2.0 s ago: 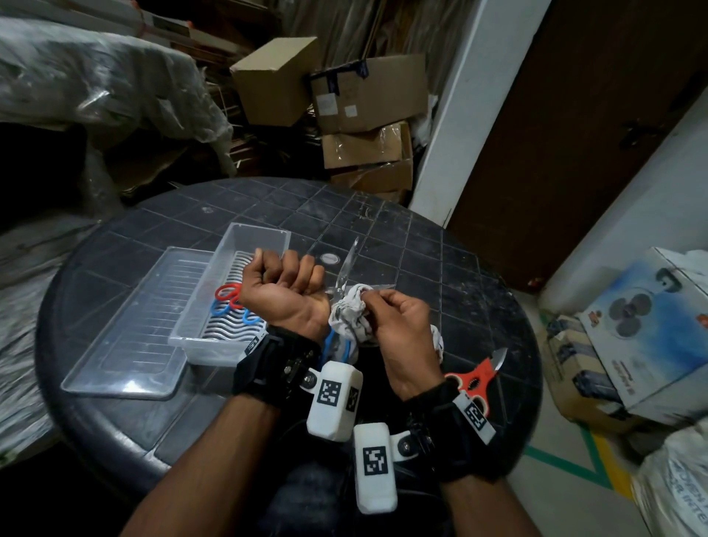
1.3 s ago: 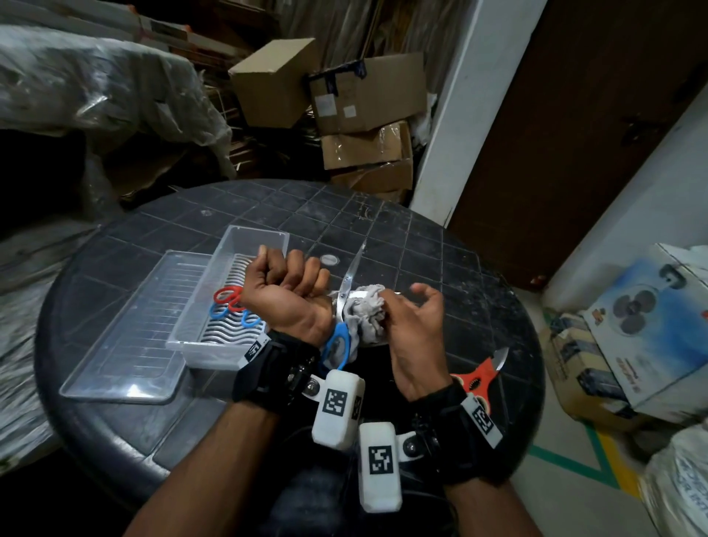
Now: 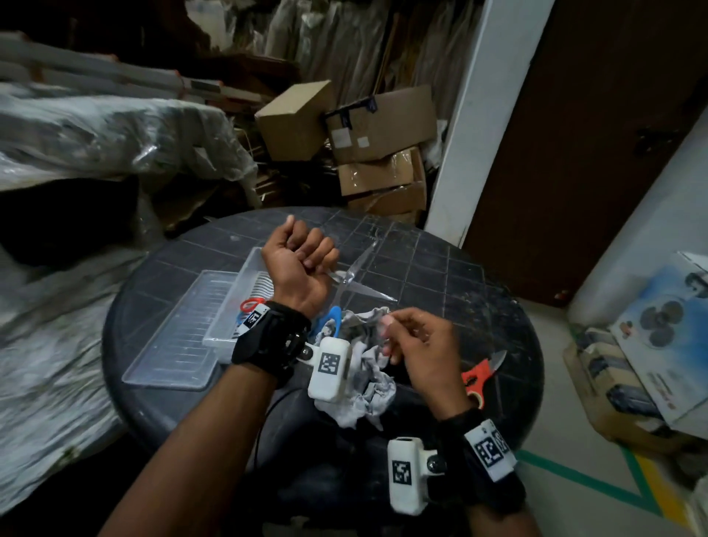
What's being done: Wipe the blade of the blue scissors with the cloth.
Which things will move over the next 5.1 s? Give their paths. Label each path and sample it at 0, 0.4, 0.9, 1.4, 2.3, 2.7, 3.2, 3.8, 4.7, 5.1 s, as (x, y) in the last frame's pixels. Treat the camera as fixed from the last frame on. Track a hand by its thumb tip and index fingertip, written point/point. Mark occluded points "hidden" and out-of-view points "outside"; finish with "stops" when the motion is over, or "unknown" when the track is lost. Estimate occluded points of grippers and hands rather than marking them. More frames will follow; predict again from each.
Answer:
large blue-handled scissors: (345, 281) (366, 301) (395, 287) (386, 270) (344, 279) (334, 300) (336, 306) (325, 280) (331, 284) (338, 288)
crumpled white cloth: (365, 371) (364, 385) (364, 385) (364, 385) (364, 385) (364, 385) (364, 385) (364, 385) (350, 346) (358, 339)
left hand: (300, 220)/(293, 251) (329, 209)/(341, 235) (349, 317)/(346, 295) (335, 298)/(328, 269) (279, 274)/(277, 279) (231, 258)/(265, 270) (241, 260)/(270, 287) (255, 248)/(264, 281) (268, 253)/(276, 283) (276, 252)/(282, 283)
right hand: (388, 318)/(384, 322) (354, 318)/(348, 330) (374, 299)/(367, 305) (357, 283)/(359, 279) (341, 316)/(326, 338) (348, 336)/(351, 357) (342, 350)/(339, 350) (370, 335)/(367, 340) (389, 306)/(395, 324) (402, 291)/(408, 317)

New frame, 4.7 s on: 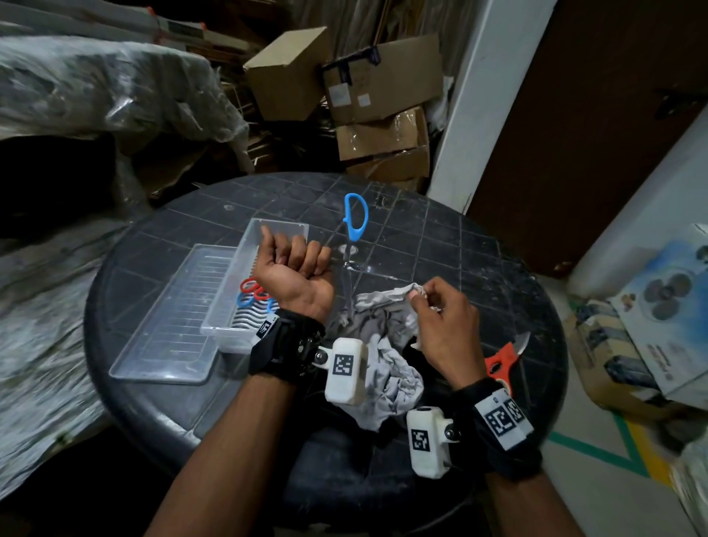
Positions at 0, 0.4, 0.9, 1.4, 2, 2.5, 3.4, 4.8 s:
large blue-handled scissors: (347, 264) (355, 269) (352, 267) (345, 260) (358, 269) (350, 259) (375, 257) (364, 274)
crumpled white cloth: (384, 343) (392, 335) (395, 318) (393, 301) (391, 309) (391, 310) (387, 295) (407, 313)
left hand: (273, 227)/(284, 263) (282, 225)/(291, 263) (281, 231)/(289, 265) (273, 235)/(279, 265) (285, 235)/(294, 267) (275, 236)/(284, 267) (297, 231)/(308, 271) (291, 233)/(300, 268)
right hand: (413, 288)/(420, 308) (428, 271)/(435, 300) (438, 271)/(404, 276) (408, 290)/(403, 273) (392, 294)/(381, 288) (402, 302)/(386, 293) (385, 286)/(376, 283) (429, 297)/(394, 295)

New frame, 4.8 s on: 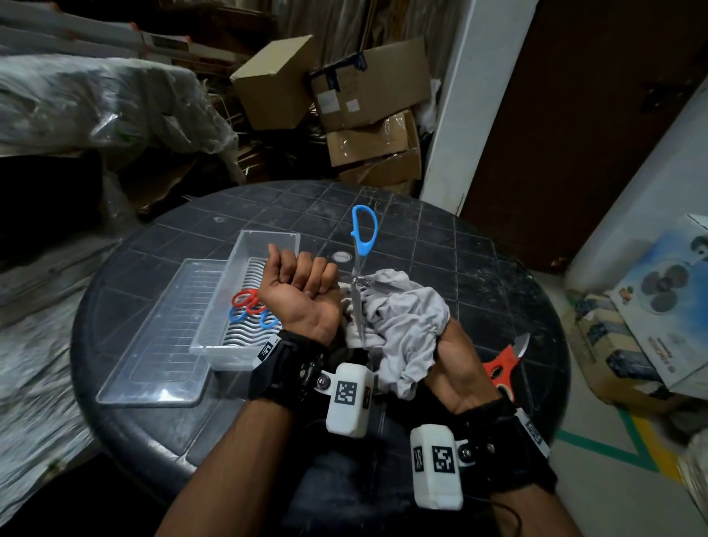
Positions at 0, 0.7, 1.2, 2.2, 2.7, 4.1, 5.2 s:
large blue-handled scissors: (356, 283) (345, 278) (343, 282) (334, 279) (337, 278) (334, 267) (336, 273)
crumpled white cloth: (400, 324) (413, 314) (398, 324) (408, 315) (393, 329) (343, 309) (347, 314)
left hand: (279, 245)/(289, 281) (266, 248)/(278, 281) (267, 249)/(280, 279) (260, 247)/(273, 278) (260, 248)/(273, 280) (257, 242)/(270, 279) (262, 249)/(272, 283)
right hand: (424, 303)/(388, 303) (448, 290)/(430, 278) (409, 293)/(417, 300) (429, 274)/(430, 290) (411, 289)/(408, 290) (353, 303)/(353, 297) (356, 308)/(360, 310)

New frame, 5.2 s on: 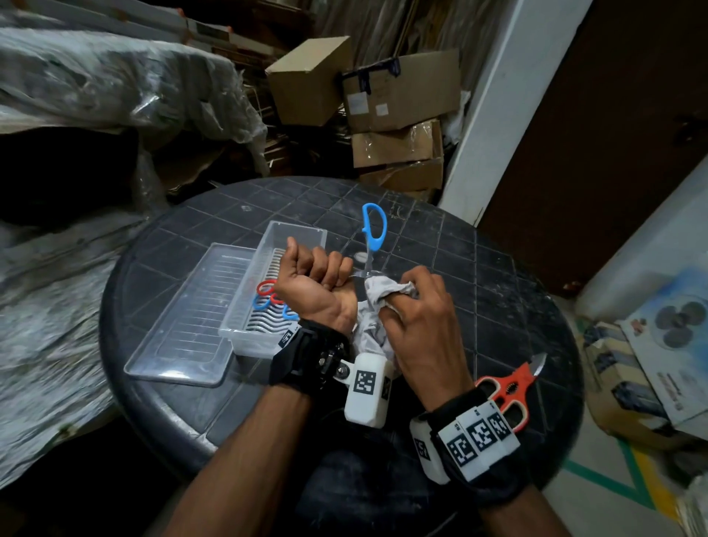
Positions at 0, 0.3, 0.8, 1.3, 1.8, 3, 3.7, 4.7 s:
crumpled white cloth: (374, 313) (376, 311) (373, 311) (389, 312) (379, 313) (382, 323) (395, 325) (395, 323)
right hand: (384, 309)/(387, 311) (392, 299)/(390, 297) (386, 317)/(388, 313) (413, 289)/(403, 292) (387, 315)/(392, 319) (399, 309)/(401, 318) (422, 306)/(415, 310) (421, 313)/(412, 321)

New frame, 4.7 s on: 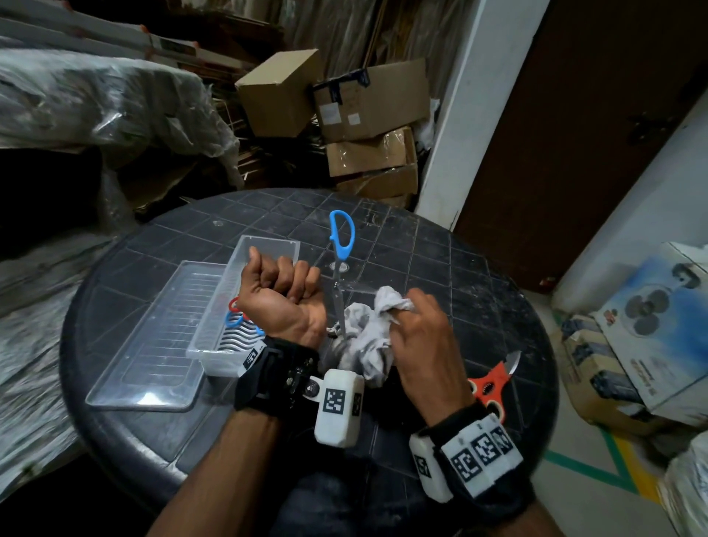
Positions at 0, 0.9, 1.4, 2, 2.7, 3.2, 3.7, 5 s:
large blue-handled scissors: (337, 283) (349, 290) (357, 294) (342, 284) (354, 304) (355, 309) (361, 316) (353, 323)
crumpled white cloth: (368, 332) (378, 324) (386, 335) (395, 347) (381, 341) (379, 345) (379, 355) (373, 378)
left hand: (262, 249)/(271, 288) (275, 247)/(279, 287) (286, 244)/(285, 284) (264, 239)/(265, 280) (305, 241)/(290, 275) (314, 241)/(296, 275) (321, 241)/(303, 276) (320, 250)/(301, 281)
right hand: (393, 320)/(385, 328) (387, 297)/(384, 300) (394, 308)/(409, 323) (419, 319)/(431, 333) (398, 317)/(380, 314) (398, 323)/(387, 316) (387, 320)/(380, 313) (361, 332)/(356, 334)

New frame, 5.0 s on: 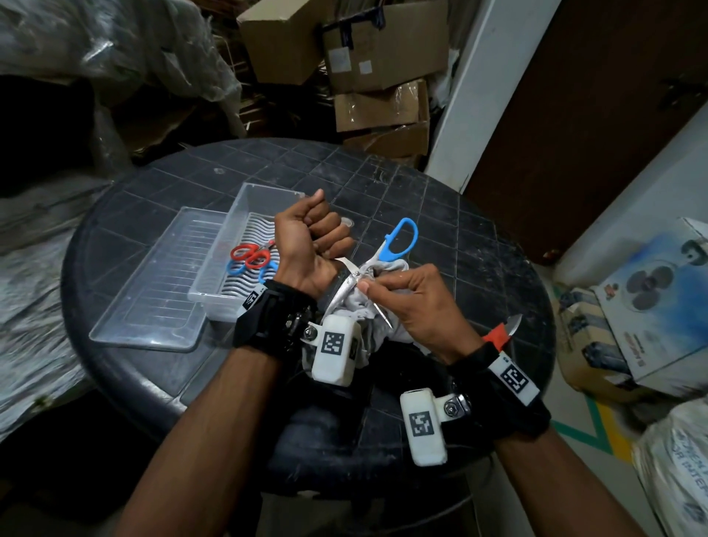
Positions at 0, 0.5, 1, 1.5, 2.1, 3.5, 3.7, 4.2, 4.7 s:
large blue-handled scissors: (357, 273) (356, 273) (356, 272) (339, 251) (365, 280) (349, 221) (360, 202) (433, 228) (452, 235)
crumpled white cloth: (374, 316) (374, 316) (374, 316) (380, 335) (380, 324) (389, 328) stops
left hand: (326, 197)/(306, 227) (324, 199)/(303, 226) (325, 202)/(304, 228) (297, 189)/(279, 219) (341, 198)/(316, 224) (228, 179)/(270, 210) (224, 186)/(278, 215) (322, 198)/(351, 217) (453, 251)/(426, 208)
right hand: (365, 283)/(360, 285) (372, 293)/(366, 306) (379, 304)/(385, 331) (408, 317)/(392, 326) (380, 287)/(364, 287) (388, 276)/(401, 273) (359, 280)/(375, 256) (454, 250)/(450, 220) (491, 224)/(469, 214)

